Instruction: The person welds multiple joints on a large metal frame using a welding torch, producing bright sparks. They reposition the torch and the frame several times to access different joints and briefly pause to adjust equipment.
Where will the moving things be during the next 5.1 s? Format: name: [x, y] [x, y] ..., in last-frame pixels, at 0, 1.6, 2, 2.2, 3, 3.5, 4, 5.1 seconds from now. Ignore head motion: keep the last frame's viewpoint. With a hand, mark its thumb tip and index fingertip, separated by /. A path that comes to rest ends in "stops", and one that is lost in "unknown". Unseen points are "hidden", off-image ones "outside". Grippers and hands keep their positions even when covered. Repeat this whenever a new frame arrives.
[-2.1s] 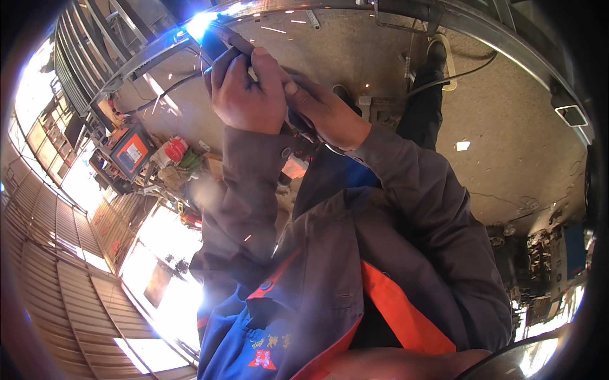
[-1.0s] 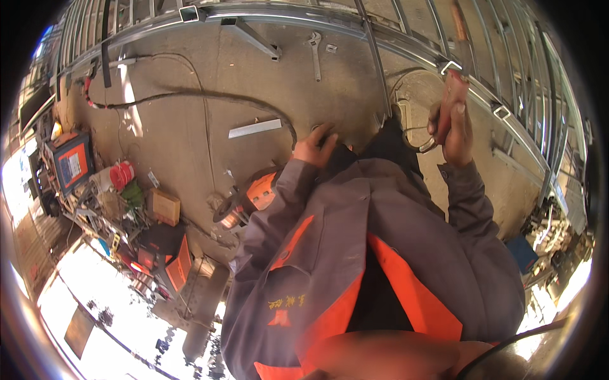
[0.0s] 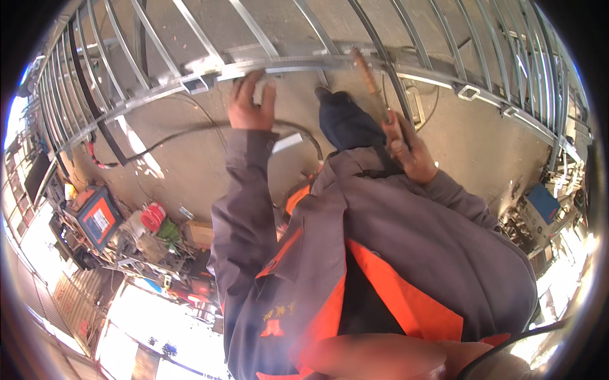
red-handled welding torch: [386, 116] outside [368, 160] [347, 123] [340, 99] stops
left hand: [271, 85]/[261, 72] [234, 225]/[249, 222] [318, 132]/[324, 117] [339, 109]/[350, 91] [342, 97]/[358, 77] stops
right hand: [393, 140]/[390, 111] outside [364, 174]/[351, 153] [345, 135]/[330, 120] [341, 111]/[318, 93] [336, 109]/[315, 89] [336, 108]/[315, 88] [340, 111]/[316, 93]

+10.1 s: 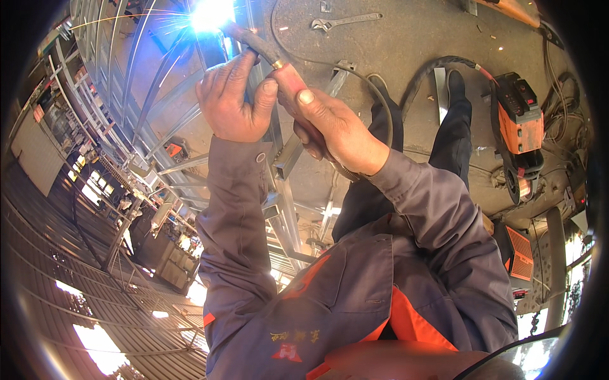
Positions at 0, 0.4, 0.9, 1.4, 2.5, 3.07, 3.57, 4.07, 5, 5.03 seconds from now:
red-handled welding torch: [286, 79] [287, 79] [288, 81] [287, 77] [296, 82] [321, 87] [447, 258] outside [263, 256] [264, 254]
left hand: [278, 81]/[253, 53] [281, 81]/[254, 52] [282, 84]/[256, 53] [280, 81]/[255, 52] [280, 80]/[258, 55] [289, 78]/[275, 66] [302, 155]/[298, 119] outside [321, 247]/[325, 228] [324, 244]/[328, 226]
right hand: [302, 88]/[284, 114] [301, 88]/[282, 111] [305, 91]/[284, 112] [303, 88]/[284, 113] [305, 90]/[289, 105] [334, 103]/[322, 108] [403, 288]/[430, 218] outside/[350, 355] [290, 297]/[257, 275] [291, 295]/[258, 271]

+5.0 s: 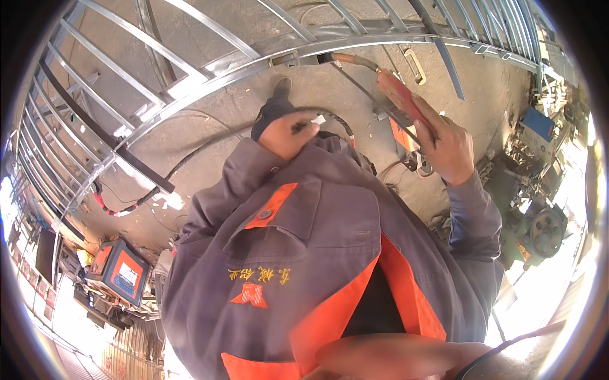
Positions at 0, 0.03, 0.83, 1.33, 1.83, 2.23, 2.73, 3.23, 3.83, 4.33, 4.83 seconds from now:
red-handled welding torch: [392, 87] [391, 87] [337, 198] [282, 236] [168, 179] [162, 167] [159, 165] stops
left hand: [317, 125]/[315, 116] [311, 126]/[309, 117] [268, 217]/[264, 217] [224, 216]/[217, 207] [154, 177]/[150, 167] [152, 155]/[140, 152] [150, 156]/[139, 154] stops
right hand: [419, 125]/[417, 97] [419, 124]/[416, 96] [356, 223]/[352, 191] [300, 258]/[282, 227] [174, 191]/[176, 185] [166, 164]/[170, 178] [161, 166]/[167, 180] stops

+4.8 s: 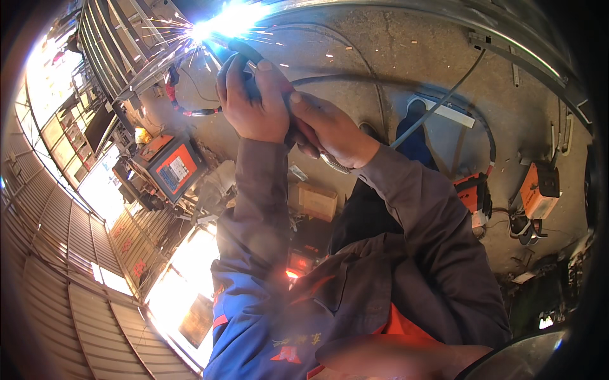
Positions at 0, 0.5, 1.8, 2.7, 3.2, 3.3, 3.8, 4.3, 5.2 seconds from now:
right hand: [293, 90]/[282, 122] [293, 92]/[277, 118] [294, 94]/[278, 120] [293, 94]/[273, 114] stops

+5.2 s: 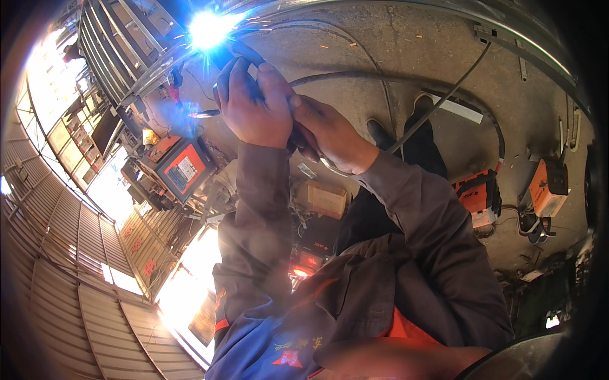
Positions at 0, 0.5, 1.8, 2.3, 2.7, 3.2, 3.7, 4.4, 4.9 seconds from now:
red-handled welding torch: [283, 86] [283, 86] [289, 84] [370, 130] hidden hidden outside outside outside
left hand: [268, 70]/[248, 57] [270, 69]/[247, 57] [257, 70]/[259, 63] [281, 62]/[280, 74] [297, 58]/[296, 63] [296, 66]/[290, 78] outside outside outside
right hand: [293, 96]/[275, 116] [292, 98]/[274, 117] [305, 96]/[288, 103] [390, 191]/[369, 137] unknown

